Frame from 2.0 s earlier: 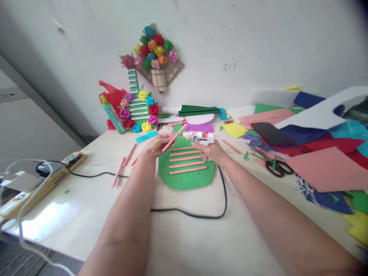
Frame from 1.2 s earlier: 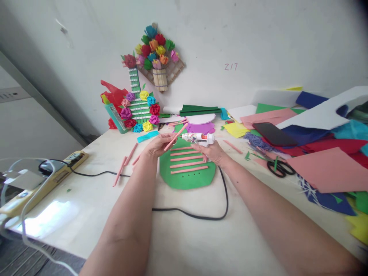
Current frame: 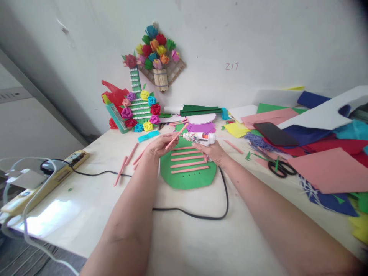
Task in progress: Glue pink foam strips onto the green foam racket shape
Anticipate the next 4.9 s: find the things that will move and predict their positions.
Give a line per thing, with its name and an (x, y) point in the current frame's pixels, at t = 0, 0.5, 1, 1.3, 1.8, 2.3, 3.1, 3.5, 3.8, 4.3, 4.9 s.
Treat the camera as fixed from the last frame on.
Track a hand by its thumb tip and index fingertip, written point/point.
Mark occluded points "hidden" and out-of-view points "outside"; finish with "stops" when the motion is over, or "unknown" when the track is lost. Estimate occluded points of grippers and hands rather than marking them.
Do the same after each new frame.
white hot glue gun: (203, 138) (204, 137) (206, 135) (206, 136) (199, 140) (201, 137) (198, 140) (196, 142) stops
right hand: (194, 145)/(195, 147) (195, 144)/(198, 147) (198, 140)/(200, 143) (196, 141)/(200, 146) (190, 150)/(193, 151) (192, 145)/(193, 145) (189, 148)/(190, 148) (188, 151)/(188, 150) stops

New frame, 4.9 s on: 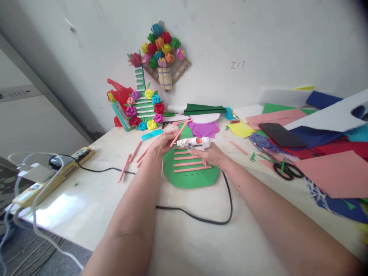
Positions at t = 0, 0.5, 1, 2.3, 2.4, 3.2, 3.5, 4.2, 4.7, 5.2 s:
white hot glue gun: (198, 143) (198, 143) (212, 132) (227, 131) stops
pink foam strip: (181, 133) (181, 133) (180, 133) (191, 138) (191, 139) (191, 142) stops
left hand: (179, 135)/(181, 132) (179, 135)/(181, 132) (179, 134)/(181, 131) (187, 139)/(188, 139) (187, 140)/(188, 140) (187, 142)/(189, 143) stops
right hand: (190, 152)/(189, 149) (191, 153)/(189, 149) (202, 138)/(206, 143) (223, 128)/(222, 140) stops

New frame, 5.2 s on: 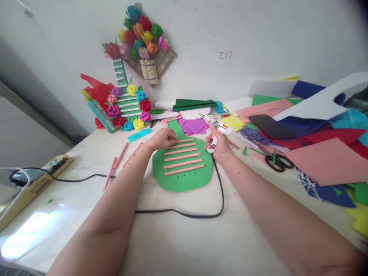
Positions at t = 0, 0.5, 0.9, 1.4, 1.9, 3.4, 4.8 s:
white hot glue gun: (218, 127) (215, 126) (216, 126) (206, 123) (199, 128) (192, 132) (198, 128)
left hand: (177, 142)/(179, 142) (164, 136)/(164, 136) (161, 137)/(159, 139) (160, 139)/(158, 144) (167, 139)/(163, 140) (172, 142)/(166, 137) (172, 137)/(162, 128)
right hand: (213, 124)/(212, 137) (205, 130)/(208, 134) (205, 130)/(207, 132) (198, 133)/(199, 133) (193, 135)/(196, 134) (189, 137)/(192, 136) (192, 134)/(195, 133)

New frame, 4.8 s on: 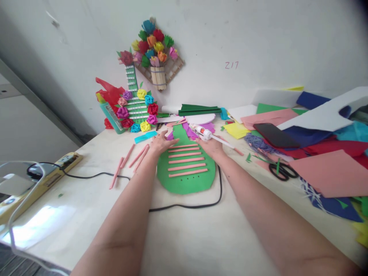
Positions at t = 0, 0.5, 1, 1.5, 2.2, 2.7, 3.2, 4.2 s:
left hand: (178, 140)/(168, 131) (170, 142)/(162, 134) (170, 145)/(163, 136) (169, 145)/(166, 146) stops

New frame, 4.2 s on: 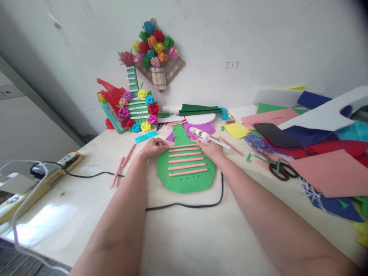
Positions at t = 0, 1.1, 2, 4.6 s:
white hot glue gun: (201, 136) (198, 137) (199, 136) (229, 127)
pink foam strip: (183, 146) (183, 146) (182, 149) (158, 132)
green foam racket shape: (186, 165) (186, 165) (186, 165) (174, 128)
left hand: (169, 147)/(167, 147) (181, 146)/(174, 136) (188, 144)/(178, 129) (144, 136)/(143, 135)
right hand: (198, 141)/(201, 139) (195, 142)/(197, 140) (195, 142)/(197, 139) (220, 131)/(222, 134)

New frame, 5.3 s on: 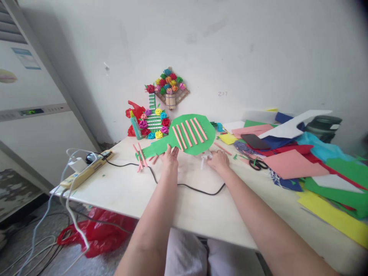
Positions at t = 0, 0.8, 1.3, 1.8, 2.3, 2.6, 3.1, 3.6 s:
pink foam strip: (177, 138) (184, 138) (193, 134) (194, 139) (193, 139) (192, 136) (185, 129) (185, 131)
green foam racket shape: (189, 134) (196, 131) (205, 128) (203, 132) (201, 131) (200, 127) (185, 120) (185, 123)
left hand: (169, 145)/(165, 142) (178, 146)/(176, 144) (184, 145)/(187, 147) (179, 138)/(176, 141) (184, 147)/(180, 145) (183, 143)/(180, 142) (183, 140)/(181, 141) (184, 142)/(179, 139)
right hand: (207, 157)/(212, 154) (203, 145)/(204, 149) (210, 143)/(214, 146) (213, 144)/(216, 146) (213, 142)/(214, 145) (213, 138)/(210, 146) (198, 142)/(196, 147) (189, 149)/(193, 154)

